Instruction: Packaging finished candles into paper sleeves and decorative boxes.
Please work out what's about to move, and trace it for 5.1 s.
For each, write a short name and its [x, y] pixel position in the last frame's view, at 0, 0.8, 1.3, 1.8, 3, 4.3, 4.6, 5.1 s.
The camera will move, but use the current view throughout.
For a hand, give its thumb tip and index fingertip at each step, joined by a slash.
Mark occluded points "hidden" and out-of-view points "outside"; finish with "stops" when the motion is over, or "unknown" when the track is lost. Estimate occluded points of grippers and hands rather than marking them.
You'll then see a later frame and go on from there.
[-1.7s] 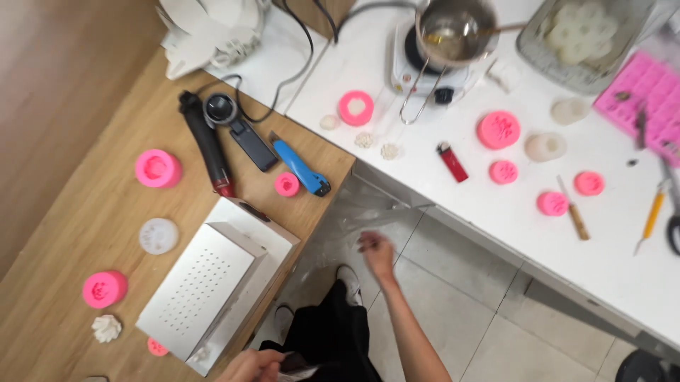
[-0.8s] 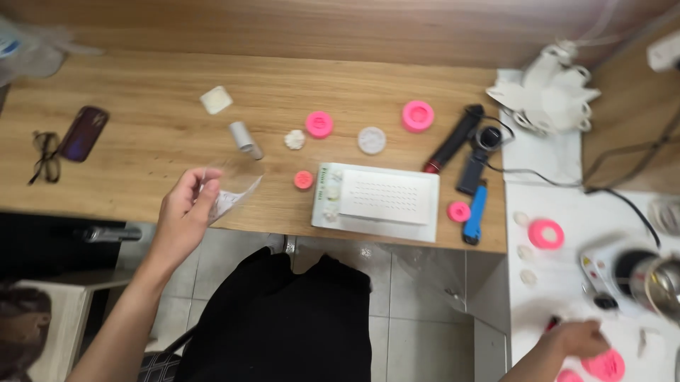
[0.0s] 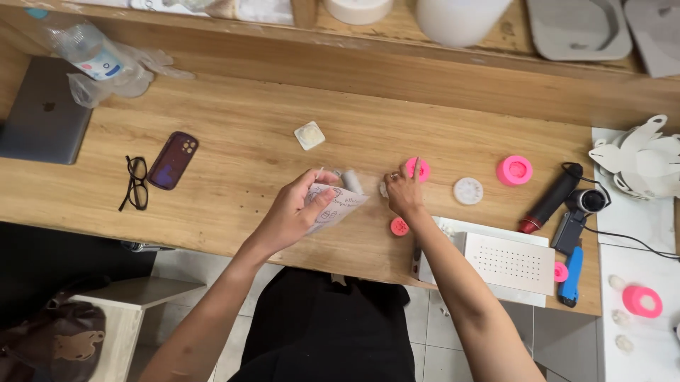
printed translucent sleeve bag: [337, 204] [344, 181] [406, 210] [433, 230] [416, 253] [418, 234] [413, 235] [424, 243]
white flower candle: [385, 188] [415, 195] [432, 228] hidden hidden hidden hidden hidden
left hand: [333, 194]/[337, 184] [347, 201]/[347, 184] [402, 233]/[425, 211] [414, 242]/[441, 218] [411, 220]/[416, 208] [394, 216]/[402, 201] [389, 216]/[403, 202] [422, 245]/[430, 222]
right hand: [397, 195]/[390, 177] [409, 209]/[420, 187] [426, 247]/[439, 212] [425, 241]/[428, 224] [462, 231]/[462, 232] [518, 231]/[484, 211] [450, 229]/[441, 225] [451, 231]/[450, 230]

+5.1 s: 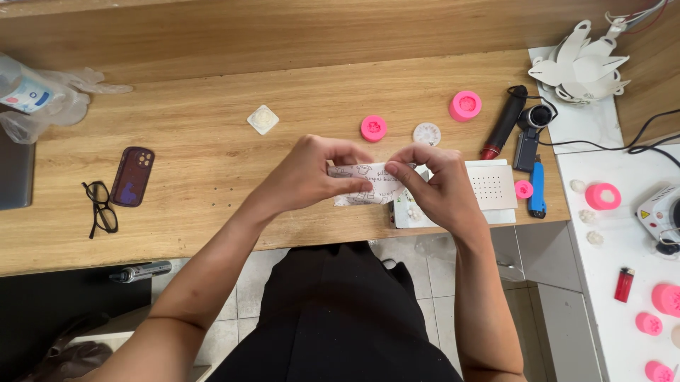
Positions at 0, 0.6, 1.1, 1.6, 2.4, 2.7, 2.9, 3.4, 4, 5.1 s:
printed translucent sleeve bag: [370, 183] [404, 184] [423, 179] [421, 203] [410, 168] [414, 179] [412, 179] [410, 168] [401, 170] [417, 163]
white flower candle: hidden hidden [407, 174] [415, 216] [408, 185] [413, 198] [419, 201] [415, 190] [402, 173] hidden
left hand: [367, 184]/[371, 162] [349, 141]/[384, 159] [409, 186]/[416, 164] [420, 186]/[419, 158] [408, 174]/[420, 135] [406, 183]/[417, 144] [395, 176]/[403, 141] [392, 163]/[405, 137] [383, 157]/[384, 150] [396, 155]/[408, 158]
right hand: [391, 166]/[391, 166] [432, 191]/[429, 184] [463, 178]/[452, 172] [437, 177]/[433, 158] [424, 197]/[422, 153] [446, 176]/[458, 141] [452, 171]/[458, 149] [438, 182]/[446, 148] [424, 180]/[418, 163] [437, 171]/[428, 169]

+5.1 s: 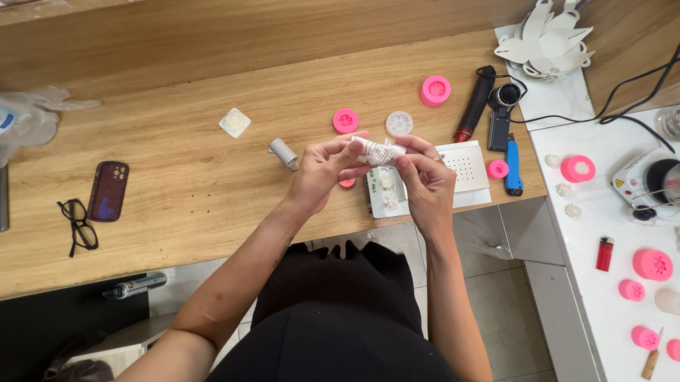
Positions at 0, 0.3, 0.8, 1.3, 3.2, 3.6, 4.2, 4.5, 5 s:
printed translucent sleeve bag: [378, 152] [380, 155] [384, 172] [429, 182] hidden [224, 151] [470, 225] [556, 245] [476, 165]
white flower candle: hidden hidden hidden hidden hidden [229, 156] [470, 227] [561, 250] [476, 166]
green and white petal-shaped folding box: hidden hidden hidden hidden outside outside [224, 194] [446, 188] [477, 171]
left hand: [356, 145]/[370, 147] [368, 159]/[368, 139] [392, 190]/[400, 155] [437, 193]/[435, 177] outside outside [201, 120]/[210, 118] [440, 118]/[434, 119] [486, 142]/[455, 99]
right hand: [397, 157]/[389, 156] [403, 155]/[394, 165] [406, 171]/[401, 184] [452, 183]/[444, 193] unknown

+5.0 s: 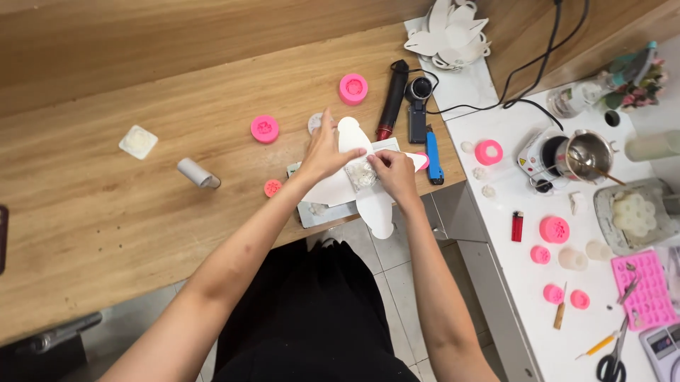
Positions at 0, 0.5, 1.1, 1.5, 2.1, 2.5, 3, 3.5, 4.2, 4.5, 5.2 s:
left hand: [364, 151]/[333, 109] [358, 169]/[338, 143] [362, 169]/[339, 142] [362, 168]/[338, 144] [360, 171]/[336, 146] [361, 171]/[337, 146] [360, 170]/[336, 146] [358, 170]/[332, 147] [358, 170]/[328, 128] stops
right hand: [369, 157]/[371, 161] [395, 149]/[409, 142] [410, 150]/[407, 151] [410, 147]/[409, 149] [414, 144]/[411, 146] [414, 146]/[417, 151] [408, 148]/[403, 147] [425, 141]/[425, 140] [335, 118]/[332, 115] [335, 115]/[331, 113] [342, 97]/[332, 111]

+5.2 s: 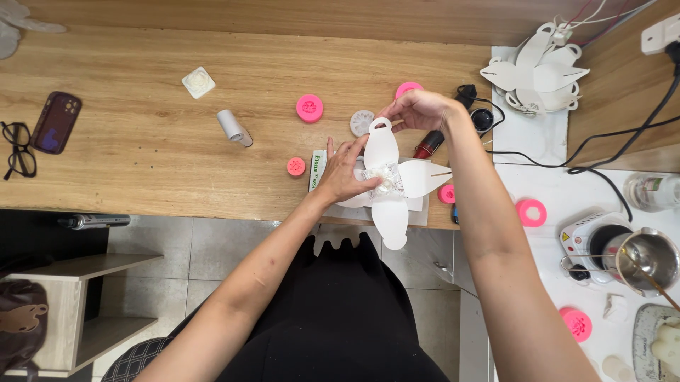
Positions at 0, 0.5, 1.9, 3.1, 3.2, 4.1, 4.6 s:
printed translucent sleeve bag: [385, 181] [383, 180] [375, 160] [378, 162] [378, 163] [384, 173] [387, 168]
white flower candle: [386, 184] [384, 182] [376, 163] [377, 165] [377, 165] [384, 175] hidden
green and white petal-shaped folding box: [386, 183] [384, 183] [378, 166] [381, 166] [381, 166] [387, 175] [390, 184]
left hand: [380, 183]/[369, 134] [380, 182]/[367, 135] [373, 164]/[349, 130] [375, 163]/[351, 130] [374, 163]/[350, 131] [383, 176]/[359, 141] [382, 173]/[384, 151]
right hand: [391, 107]/[376, 117] [384, 117]/[378, 113] [411, 220]/[402, 216] [413, 227]/[408, 226] [418, 224]/[416, 222] [414, 176]/[428, 155] [407, 175]/[409, 161]

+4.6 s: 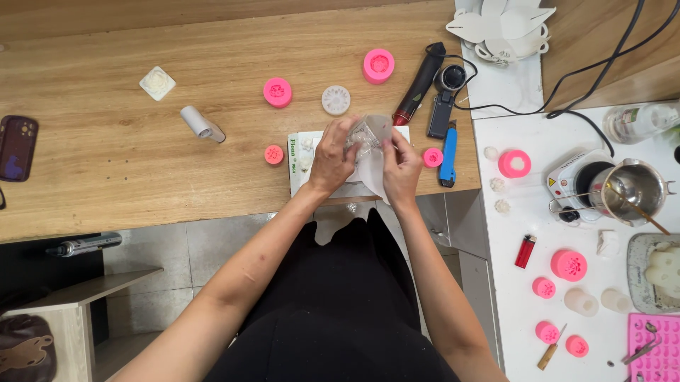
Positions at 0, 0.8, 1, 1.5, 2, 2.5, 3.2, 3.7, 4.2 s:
printed translucent sleeve bag: [362, 138] [365, 155] hidden hidden hidden hidden hidden hidden hidden
green and white petal-shaped folding box: [369, 154] [367, 142] [365, 140] [361, 130] [357, 132] [354, 138] [359, 133] [362, 126] [360, 121]
left hand: [358, 143]/[356, 120] [356, 149]/[365, 133] [355, 149]/[362, 129] [365, 143]/[363, 125] [362, 142]/[360, 117] [357, 129]/[360, 124] [359, 129]/[357, 124] [358, 136]/[358, 127] [356, 145]/[361, 137]
right hand: [384, 142]/[385, 128] [377, 173]/[382, 147] [372, 146]/[375, 138] [367, 140]/[369, 140] [368, 138]/[368, 131] [367, 127]/[367, 120] [356, 149]/[358, 144] [357, 149]/[356, 139] [372, 141]/[376, 112]

